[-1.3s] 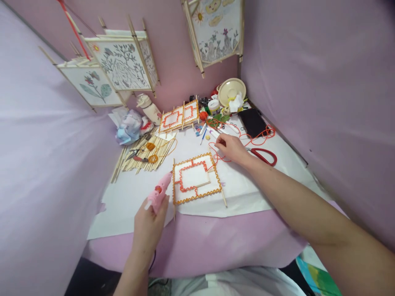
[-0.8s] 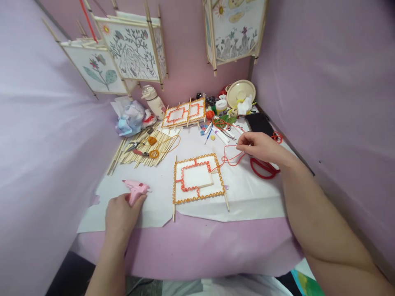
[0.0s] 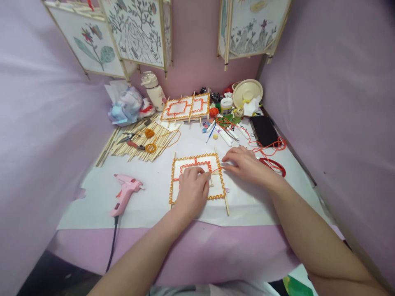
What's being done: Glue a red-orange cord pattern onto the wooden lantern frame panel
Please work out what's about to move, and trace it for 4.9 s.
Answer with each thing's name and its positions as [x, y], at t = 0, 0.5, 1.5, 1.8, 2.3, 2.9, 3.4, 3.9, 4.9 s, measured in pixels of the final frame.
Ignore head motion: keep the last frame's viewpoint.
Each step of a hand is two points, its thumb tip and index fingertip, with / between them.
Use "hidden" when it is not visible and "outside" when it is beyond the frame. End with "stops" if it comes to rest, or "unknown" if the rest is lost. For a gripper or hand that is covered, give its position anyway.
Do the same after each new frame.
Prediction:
red-orange cord: [220, 169] [221, 172] [222, 172] [223, 172] [223, 174] [224, 180] [215, 178] [211, 179] [217, 189]
left hand: [206, 181]/[211, 175] [206, 182]/[214, 173] [228, 186]/[226, 180] [227, 177]/[220, 175] [228, 178]/[224, 181] [225, 179]/[221, 182] [202, 180]/[206, 178] [198, 180]/[202, 167] [206, 174]/[207, 175]
right hand: [226, 164]/[224, 162] [228, 170]/[224, 175] [224, 173]/[225, 171] [229, 166]/[225, 165] [229, 171]/[217, 169] [229, 178]/[217, 173] [225, 171]/[220, 173] [219, 176]/[216, 178] [222, 172]/[220, 175]

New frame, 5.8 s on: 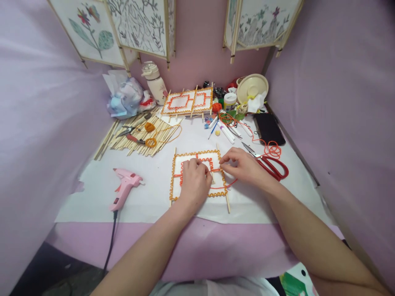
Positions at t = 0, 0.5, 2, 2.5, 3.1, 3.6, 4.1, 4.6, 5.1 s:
red-orange cord: [220, 187] [218, 186] [222, 187] [237, 177] [235, 180] [235, 180] [214, 184] [236, 165] [232, 171]
left hand: [206, 171]/[208, 173] [205, 172]/[207, 173] [204, 171]/[207, 173] [204, 169]/[206, 171] [200, 170]/[207, 167] [188, 164]/[193, 160] [191, 164]/[195, 160] [189, 164]/[192, 158] [136, 188]/[127, 177]
right hand: [223, 166]/[221, 166] [219, 170]/[216, 172] [223, 165]/[221, 166] [253, 162]/[250, 171] [273, 207]/[274, 210] [339, 228]/[329, 210] [215, 189]/[215, 192] [244, 169]/[242, 170] [244, 172]/[238, 167]

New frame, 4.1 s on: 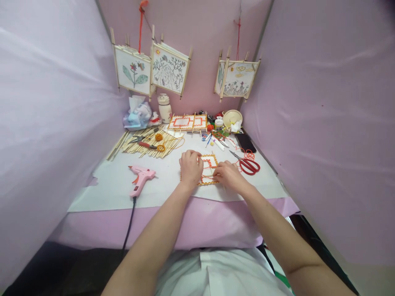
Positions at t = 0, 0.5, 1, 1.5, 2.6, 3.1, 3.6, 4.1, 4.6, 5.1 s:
pink hot glue gun: [141, 178] [141, 178] [141, 178] [143, 175] [200, 167] [201, 166] [202, 166] [201, 166] [201, 168] [152, 170]
red-orange cord: [214, 175] [228, 162] [225, 168] [221, 164] [218, 162] [219, 162] [219, 162] [219, 162] [219, 162] [218, 165]
left hand: [199, 158]/[201, 156] [198, 157]/[199, 155] [158, 174]/[149, 168] [150, 178]/[135, 177] [206, 169]/[202, 181] [206, 169]/[201, 182] [206, 170]/[202, 182] [206, 170]/[201, 183] [205, 173]/[199, 186] [157, 175]/[147, 176]
right hand: [215, 177]/[215, 179] [233, 162]/[232, 163] [234, 165]/[229, 163] [224, 161]/[223, 163] [223, 160]/[222, 162] [224, 160]/[222, 163] [223, 160]/[222, 162] [224, 160]/[222, 163] [224, 160]/[222, 163] [221, 163]/[221, 165]

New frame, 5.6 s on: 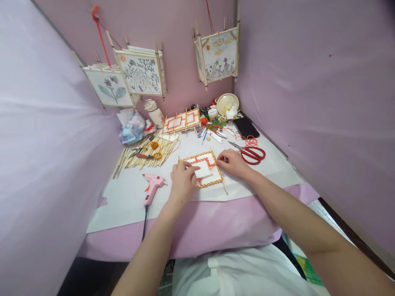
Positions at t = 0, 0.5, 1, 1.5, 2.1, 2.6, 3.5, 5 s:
pink hot glue gun: [152, 185] [152, 185] [152, 185] [152, 185] [152, 185] [152, 185] [153, 185] [196, 170]
left hand: [191, 172]/[197, 169] [203, 169]/[209, 167] [203, 170]/[208, 168] [204, 170]/[208, 167] [204, 170]/[208, 167] [197, 171]/[201, 166] [158, 192]/[148, 188] [199, 174]/[200, 188]
right hand: [218, 161]/[219, 163] [219, 162]/[219, 165] [219, 164]/[215, 164] [215, 167]/[211, 167] [215, 167]/[211, 167] [216, 166]/[213, 166] [215, 159]/[215, 162] [210, 158]/[210, 160]

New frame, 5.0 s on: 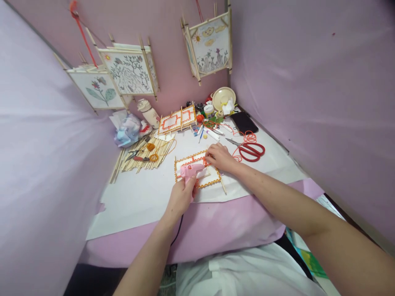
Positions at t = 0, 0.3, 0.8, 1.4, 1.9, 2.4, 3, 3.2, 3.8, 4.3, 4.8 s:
pink hot glue gun: [191, 171] [191, 170] [191, 171] [191, 172] [191, 173] [192, 174] [193, 175] [193, 175] [173, 177] [149, 182] [150, 184]
left hand: [195, 175]/[198, 190] [196, 175]/[197, 194] [195, 176]/[197, 194] [196, 176]/[197, 195] [195, 177]/[196, 197] [196, 178]/[196, 197] [197, 180]/[196, 199] [197, 179]/[196, 198] [179, 181]/[177, 196] [154, 185]/[146, 190] [192, 172]/[200, 166]
right hand: [207, 157]/[207, 159] [208, 157]/[207, 159] [207, 157]/[207, 160] [207, 157]/[207, 160] [208, 157]/[207, 160] [207, 158]/[207, 160] [208, 158]/[207, 160] [208, 158]/[207, 160] [208, 158]/[207, 160] [212, 163]/[213, 165] [216, 165]/[217, 168]

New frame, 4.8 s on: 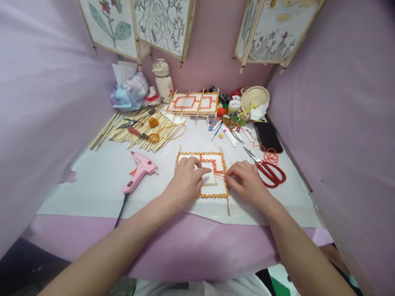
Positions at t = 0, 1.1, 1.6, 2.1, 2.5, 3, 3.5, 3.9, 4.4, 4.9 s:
red-orange cord: [222, 174] [227, 174] [227, 172] [228, 179] [231, 187] [216, 180] stops
left hand: [199, 175]/[210, 171] [204, 173]/[210, 173] [231, 199]/[234, 186] [238, 190]/[234, 175] [228, 178]/[222, 181] [210, 175]/[212, 178] [210, 175]/[213, 177] [207, 176]/[210, 177] [213, 172]/[214, 176] [209, 172]/[210, 177]
right hand: [229, 176]/[228, 180] [232, 174]/[231, 177] [226, 170]/[227, 169] [229, 170]/[223, 169] [234, 169]/[228, 170] [221, 174]/[216, 176] [219, 175]/[216, 174] stops

